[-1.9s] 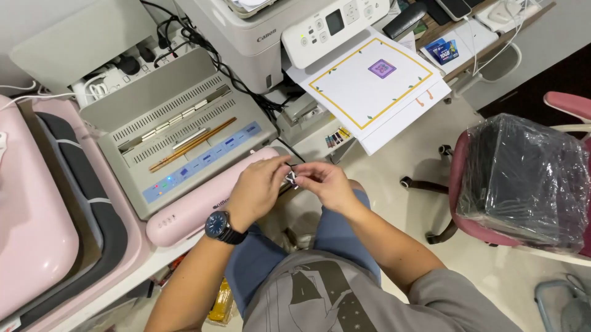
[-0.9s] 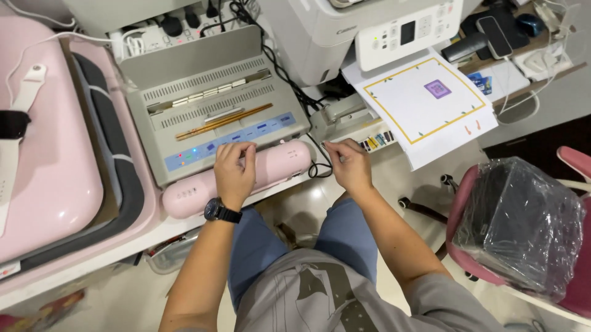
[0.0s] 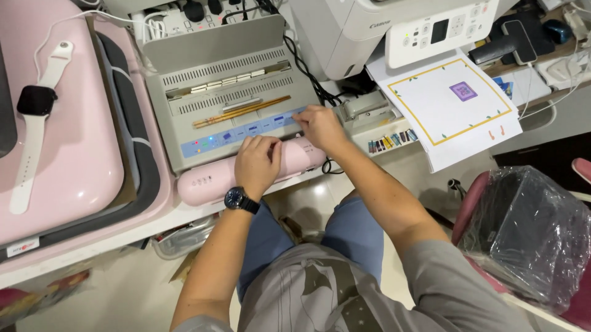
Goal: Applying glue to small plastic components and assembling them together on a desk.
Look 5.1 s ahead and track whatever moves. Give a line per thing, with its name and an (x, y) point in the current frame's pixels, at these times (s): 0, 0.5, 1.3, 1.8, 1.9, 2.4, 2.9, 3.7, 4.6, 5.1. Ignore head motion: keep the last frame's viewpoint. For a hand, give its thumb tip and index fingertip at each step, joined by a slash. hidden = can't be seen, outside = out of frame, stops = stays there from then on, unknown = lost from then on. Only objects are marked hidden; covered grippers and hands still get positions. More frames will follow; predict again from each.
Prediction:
miniature book with dark and white cover: (295, 115) (291, 112) (288, 117) (292, 124) (292, 123) (302, 129) (304, 141) (313, 146) (314, 145) (300, 155)
left hand: (280, 143)/(279, 143) (282, 140)/(277, 129) (290, 145)/(277, 132) (286, 144)/(278, 132) (286, 144)/(278, 132) (305, 165)/(281, 144) (307, 175)/(280, 147) (307, 174)/(281, 147) (303, 173)/(283, 143) (297, 155)/(297, 151)
right hand: (300, 119)/(293, 118) (298, 113)/(291, 112) (294, 117)/(288, 116) (297, 124)/(292, 124) (298, 124)/(293, 124) (307, 129)/(301, 127) (310, 144)/(304, 143) (319, 148)/(314, 147) (321, 148)/(315, 148) (306, 154)/(301, 147)

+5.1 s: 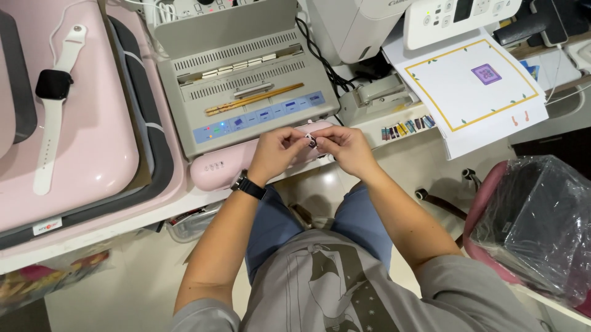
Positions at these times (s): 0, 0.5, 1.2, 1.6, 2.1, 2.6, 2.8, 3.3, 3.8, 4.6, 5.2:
miniature book with dark and white cover: (311, 140) (306, 138) (350, 134) (378, 137) stops
miniature book with purple and white cover: hidden hidden hidden hidden hidden hidden hidden outside (298, 128) (306, 141) (320, 131)
left hand: (308, 141)/(308, 137) (306, 141)/(303, 130) (306, 139)/(299, 117) (307, 141)/(304, 127) (307, 141)/(305, 130) (302, 139)/(303, 132) (299, 137)/(299, 126) (297, 137)/(296, 128) (286, 128)/(291, 121) stops
right hand: (317, 140)/(313, 133) (311, 138)/(308, 129) (353, 134)/(353, 127) (382, 137)/(385, 134) (376, 137)/(379, 131) outside outside (402, 9)/outside (297, 139)/(301, 114) (312, 139)/(306, 140) (324, 130)/(321, 132)

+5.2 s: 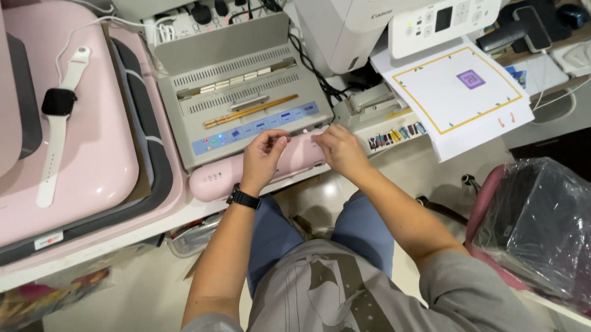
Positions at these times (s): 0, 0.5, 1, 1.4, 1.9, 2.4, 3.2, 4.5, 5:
miniature book with purple and white cover: (315, 138) (315, 138) (317, 139) (315, 139) (311, 140) (305, 151) (352, 128) (366, 147) (366, 147)
left hand: (285, 137)/(287, 133) (286, 137)/(288, 132) (286, 139)/(287, 133) (285, 137)/(288, 132) (291, 138)/(291, 132) (306, 153)/(302, 140) (281, 137)/(287, 135) (271, 138)/(273, 134) (268, 139)/(271, 133)
right hand: (319, 138)/(315, 140) (320, 138)/(316, 138) (322, 142)/(318, 141) (319, 140)/(315, 140) (317, 137)/(315, 131) (308, 146)/(305, 138) (357, 129)/(361, 117) (416, 71)/(417, 53) unknown

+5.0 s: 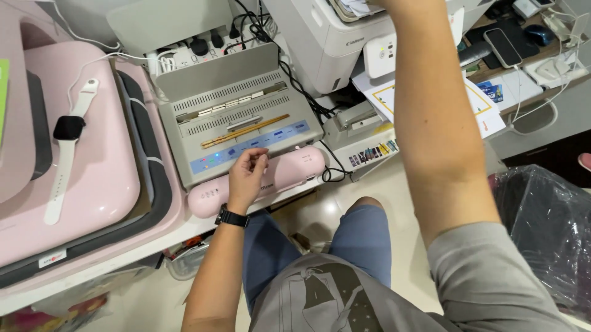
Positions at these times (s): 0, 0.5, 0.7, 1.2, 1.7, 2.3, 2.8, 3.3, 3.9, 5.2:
miniature book with dark red cover: hidden hidden hidden (271, 159) (275, 163) (276, 164) (307, 159) (306, 158) (305, 155) (303, 155)
left hand: (262, 156)/(265, 151) (262, 157)/(265, 151) (261, 157)/(265, 151) (265, 161)/(267, 155) (275, 167)/(272, 159) (276, 168)/(274, 160) (273, 163)/(270, 152) stops

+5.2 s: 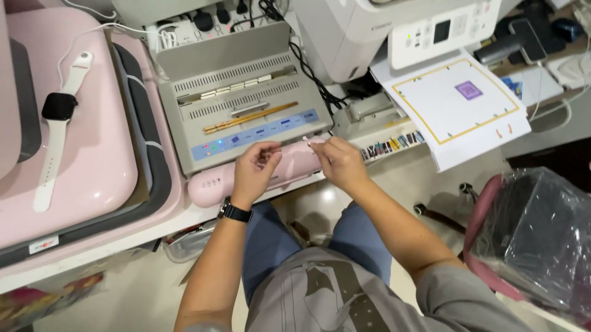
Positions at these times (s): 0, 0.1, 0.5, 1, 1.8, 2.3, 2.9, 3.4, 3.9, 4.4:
miniature book with dark red cover: (310, 144) (311, 141) (364, 142) (356, 156) stops
miniature book with black and white cover: hidden hidden hidden hidden hidden hidden (299, 150) (308, 141) (314, 143) (313, 138)
right hand: (315, 148)/(315, 152) (316, 150)/(315, 154) (365, 145)/(365, 137) (359, 158)/(362, 153) outside outside (303, 152)/(300, 143) (314, 146)/(309, 142) (319, 147)/(315, 147) (320, 145)/(315, 143)

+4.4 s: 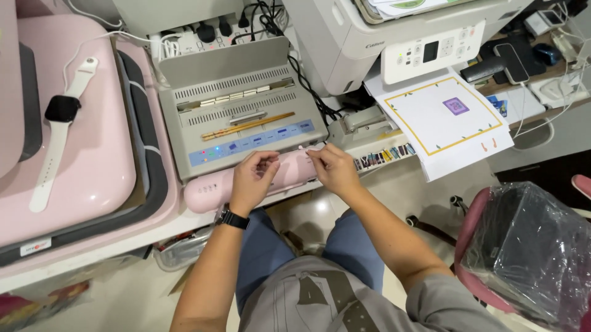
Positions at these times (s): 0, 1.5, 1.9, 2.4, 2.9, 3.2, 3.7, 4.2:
miniature book with black and white cover: (307, 152) (296, 169) (301, 174) (354, 163) (358, 163) hidden hidden hidden
left hand: (278, 167)/(277, 159) (298, 174)/(291, 160) (298, 166)/(296, 162) (253, 146)/(254, 143) stops
right hand: (315, 159)/(310, 158) (299, 167)/(293, 163) (305, 172)/(301, 168) (354, 166)/(356, 162) (354, 166)/(356, 162) (309, 139)/(305, 132) outside outside

